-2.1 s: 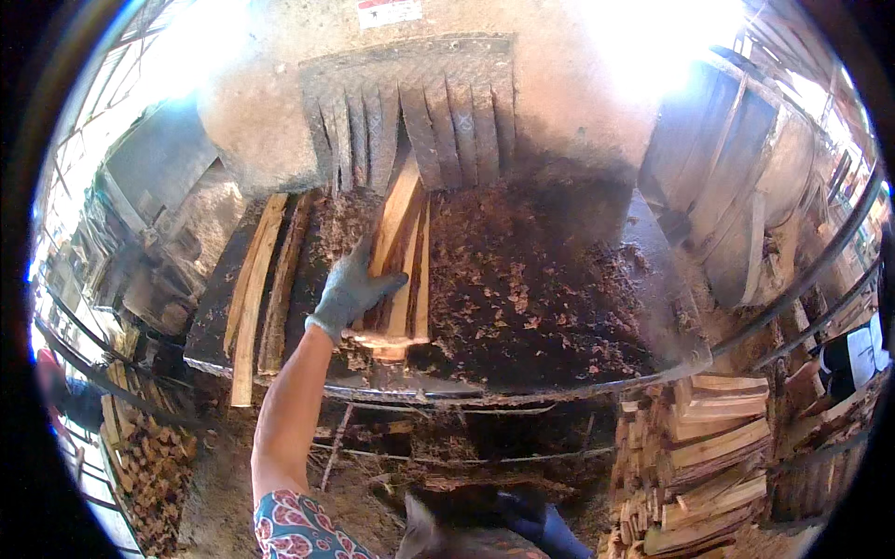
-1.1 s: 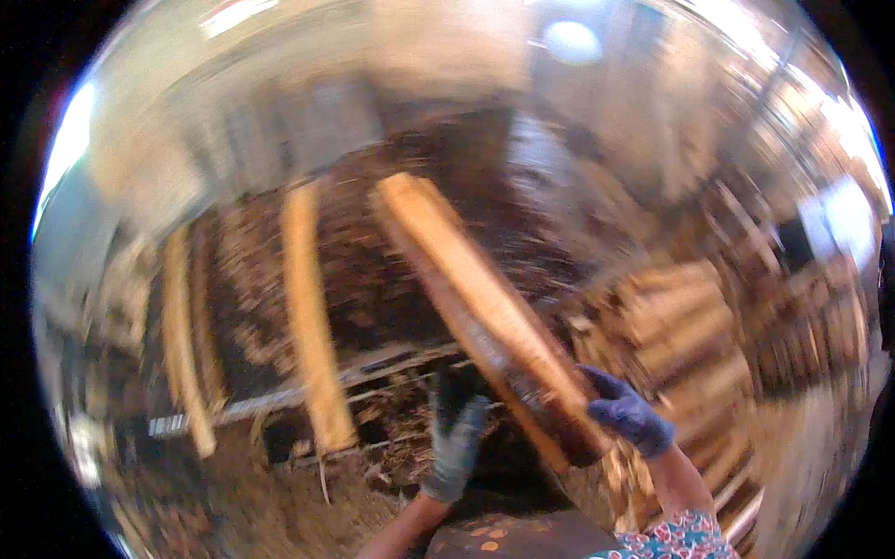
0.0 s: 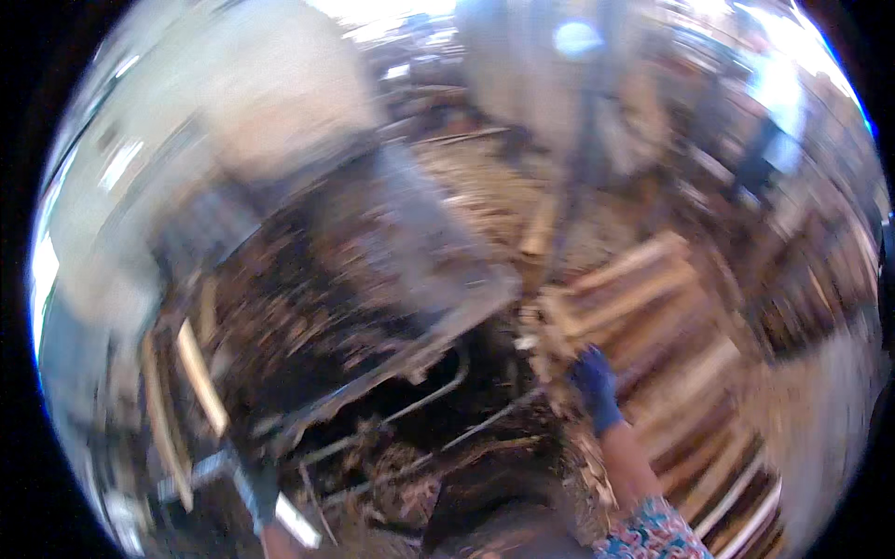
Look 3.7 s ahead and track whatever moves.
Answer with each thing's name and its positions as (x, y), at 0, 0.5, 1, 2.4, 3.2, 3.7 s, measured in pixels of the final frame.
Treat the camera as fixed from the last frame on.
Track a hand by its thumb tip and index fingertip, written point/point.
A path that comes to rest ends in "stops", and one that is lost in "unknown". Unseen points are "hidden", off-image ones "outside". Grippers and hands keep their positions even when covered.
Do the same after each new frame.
bundle of sawn planks: (657, 356) (684, 408) stops
pale wood slab: (227, 426) (146, 374) (129, 377) stops
thin bark-backed slab: hidden (193, 327) (193, 327) (226, 377) (157, 340) (152, 365)
narrow bark-covered slab: hidden (176, 304) (202, 319) (157, 403) stops
bundle of bark-edged planks: hidden hidden (193, 286) (208, 329) (179, 379) (210, 378)
left hand: (283, 440)/(246, 415) (173, 389)/(149, 372) (214, 328)/(208, 319) (197, 318)/(196, 323) (168, 415)/(148, 401) (230, 437)/(182, 398)
right hand: (571, 366)/(577, 356) (452, 499)/(450, 491) (430, 498)/(432, 479) (260, 465)/(261, 425) (216, 410)/(208, 370) (258, 445)/(250, 440)

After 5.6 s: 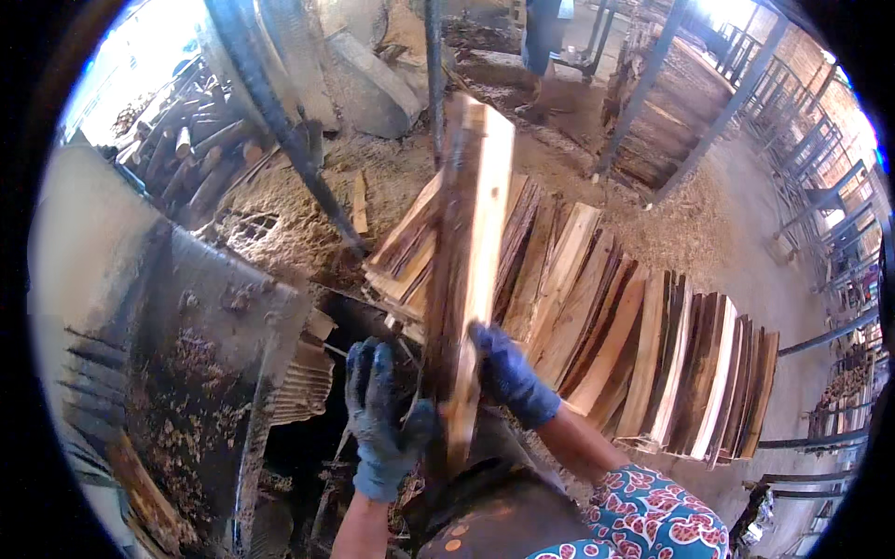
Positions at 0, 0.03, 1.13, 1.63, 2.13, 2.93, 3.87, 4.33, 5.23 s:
bundle of bark-edged planks: (467, 277) (479, 272) hidden hidden hidden hidden (658, 349) stops
thick bundle of sawn planks: hidden hidden (192, 497) (202, 529) (216, 532) (267, 527) (546, 269) (558, 260) (558, 260)
reddish bark slab: hidden hidden (164, 499) (170, 529) outside outside hidden hidden hidden
pale flat plank: hidden hidden hidden hidden hidden hidden (467, 235) (229, 434) outside
bundle of bark-edged planks: hidden hidden hidden hidden hidden (132, 495) (132, 495) (132, 495) (168, 526)
left hand: (412, 399)/(377, 365) (411, 388)/(379, 353) (195, 535)/(184, 530) (207, 540)/(171, 537) outside outside/(284, 547) (463, 332)/(460, 315) (283, 509)/(263, 498) (178, 525)/(162, 517)
right hand: (460, 337)/(451, 333) (473, 319)/(468, 318) (288, 539)/(272, 528) (266, 549)/(254, 532) outside (307, 528)/(297, 512) (569, 265)/(567, 263) (570, 258)/(578, 239) (368, 528)/(353, 511)

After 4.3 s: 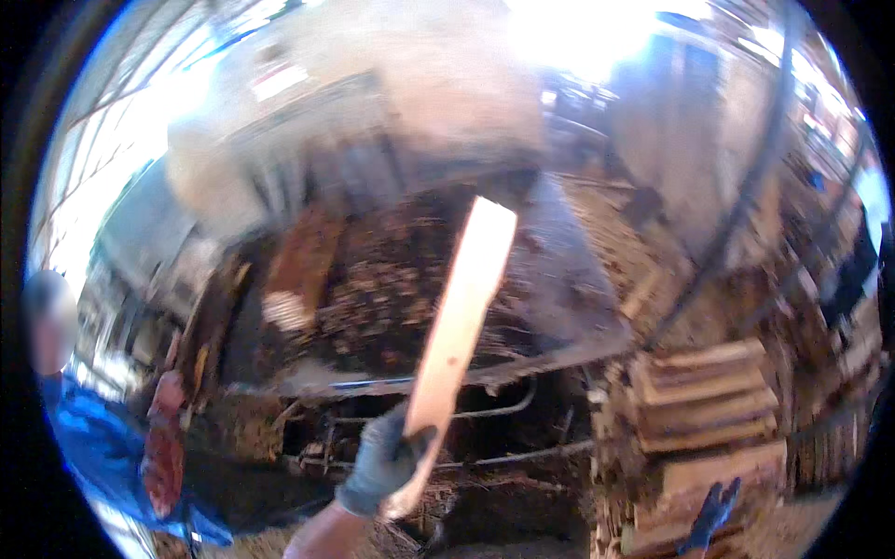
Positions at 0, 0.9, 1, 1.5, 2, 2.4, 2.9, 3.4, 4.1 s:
pale flat plank: (450, 342) (226, 308) (226, 308) hidden hidden hidden hidden hidden hidden
bundle of bark-edged planks: (302, 273) (297, 307) (295, 312) (290, 328) (338, 360) (389, 389) (608, 443) (695, 558) hidden
bark slab with orange face: hidden (289, 291) (286, 297) (232, 315) (242, 332) (242, 332) hidden hidden hidden
pale tapered slab: hidden hidden hidden hidden hidden hidden hidden (704, 466) (226, 322)
left hand: (431, 433)/(425, 409) (289, 311)/(279, 288) (279, 319)/(267, 292) (242, 360)/(229, 335) (309, 421)/(308, 394) (341, 446)/(371, 437) (513, 473)/(520, 462) (670, 509)/(667, 501) (237, 337)/(231, 327)
right hand: (723, 482)/(738, 475) (428, 494)/(431, 473) (421, 489)/(424, 470) (338, 416)/(338, 394) (419, 451)/(414, 446) (424, 494)/(421, 475) (616, 488)/(603, 435) (708, 558)/outside (661, 469)/(668, 453)

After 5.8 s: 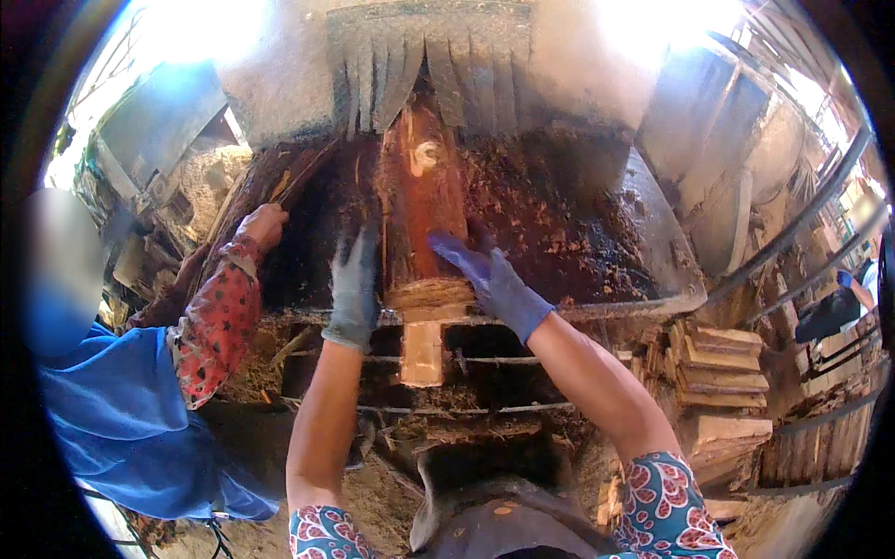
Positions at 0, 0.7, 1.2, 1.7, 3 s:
sawn log bundle with knot: (424, 210) (570, 328) (700, 427) (729, 476) (718, 484)
left hand: (392, 252)/(395, 223) (562, 414)/(534, 372) (624, 509)/(626, 459) (673, 496)/(695, 471) (614, 510)/(626, 500)
right hand: (456, 235)/(447, 218) (586, 450)/(590, 419) (664, 470)/(673, 457) (691, 501)/(696, 497) (645, 524)/(638, 516)

